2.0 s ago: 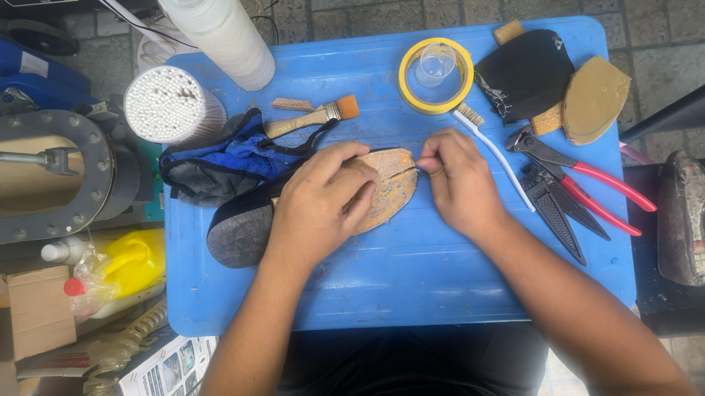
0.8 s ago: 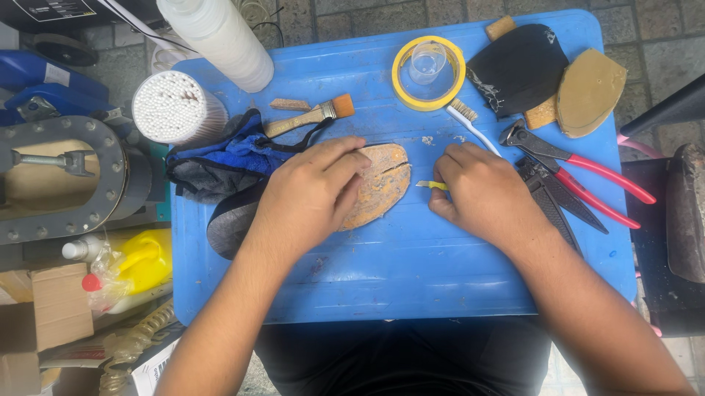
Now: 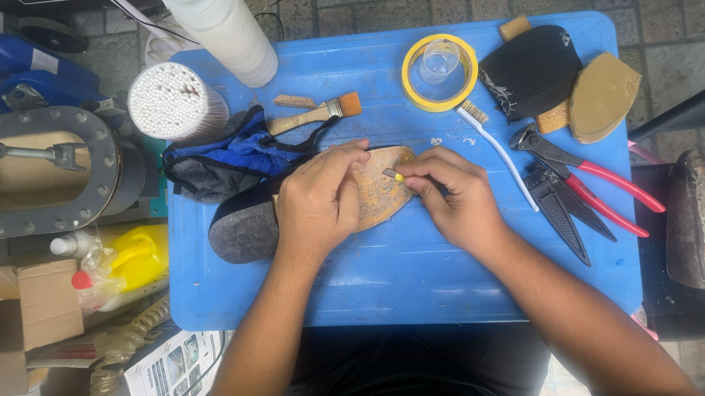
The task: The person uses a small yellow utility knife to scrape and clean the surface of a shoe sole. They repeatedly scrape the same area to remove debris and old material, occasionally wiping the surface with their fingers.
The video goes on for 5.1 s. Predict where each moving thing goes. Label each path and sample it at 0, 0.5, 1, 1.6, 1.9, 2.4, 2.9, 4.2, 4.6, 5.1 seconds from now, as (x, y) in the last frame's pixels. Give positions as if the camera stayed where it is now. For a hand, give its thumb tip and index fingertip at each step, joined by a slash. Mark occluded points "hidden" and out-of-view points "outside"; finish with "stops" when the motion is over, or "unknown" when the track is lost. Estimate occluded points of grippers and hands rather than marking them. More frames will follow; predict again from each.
small yellow utility knife: (401, 178) (397, 179) (399, 175) (390, 176) (390, 177) (390, 176) (406, 173) (387, 173) (389, 172) (431, 144)
left hand: (345, 169)/(361, 153) (343, 169)/(361, 153) (345, 169)/(362, 151) (347, 169)/(359, 152) (351, 172)/(363, 153) (350, 173)/(364, 157) (349, 177)/(364, 158) (366, 177)/(363, 148) (380, 185)/(370, 160) (385, 178)/(375, 170)
right hand: (407, 180)/(400, 170) (404, 179)/(395, 171) (407, 173)/(401, 167) (398, 175)/(394, 168) (400, 176)/(391, 168) (397, 175)/(392, 170) (407, 174)/(408, 167) (401, 173)/(396, 166) (398, 170)/(397, 164) (426, 149)/(438, 143)

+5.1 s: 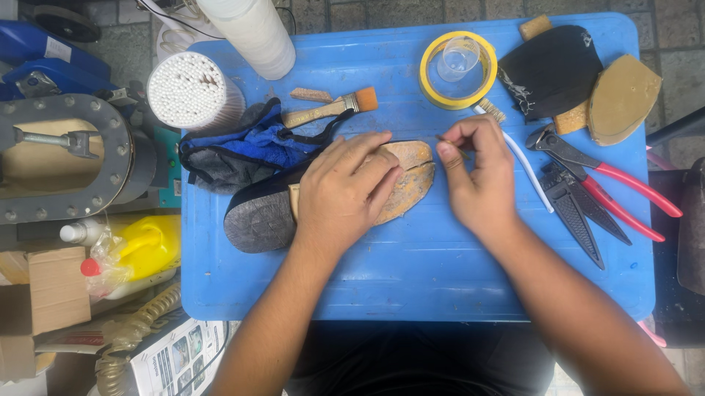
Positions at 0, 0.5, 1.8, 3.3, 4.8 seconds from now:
small yellow utility knife: (445, 140) (441, 147) (386, 119) stops
left hand: (399, 172)/(390, 163) (392, 166)/(376, 151) (375, 169)/(375, 161) (364, 190)/(359, 171) (354, 206)/(352, 189)
right hand: (440, 145)/(452, 139) (445, 159)/(449, 149) (397, 169)/(396, 135) (408, 168)/(405, 139) (418, 172)/(412, 149)

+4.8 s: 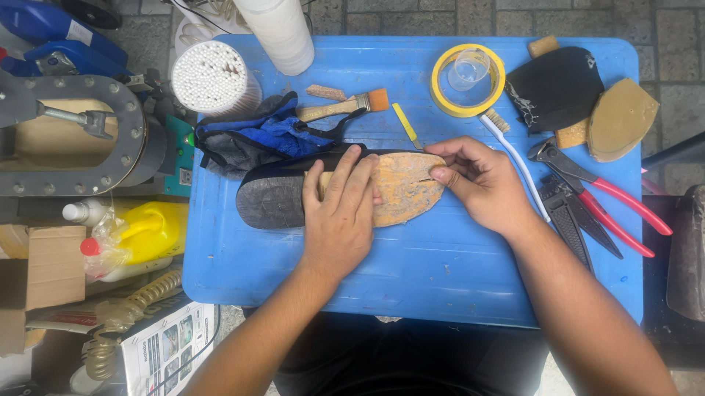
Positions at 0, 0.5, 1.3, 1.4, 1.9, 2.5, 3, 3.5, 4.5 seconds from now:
small yellow utility knife: (407, 125) (407, 125) (407, 117) (429, 162) (399, 194) (405, 192) (396, 192) (399, 189) (385, 197)
left hand: (372, 200)/(371, 183) (377, 209)/(373, 190) (365, 201)/(361, 200) (364, 201)/(359, 201) (375, 206)/(356, 207) (370, 192)/(352, 181) (347, 190)/(341, 183) (342, 186)/(336, 182) (347, 182)/(343, 176)
right hand: (434, 174)/(430, 152) (434, 143)/(436, 126) (410, 130)/(419, 123) (422, 163)/(431, 155) (406, 200)/(413, 190) (416, 196)/(406, 184) (399, 202)/(395, 187) (396, 204)/(383, 186) (389, 202)/(381, 191)

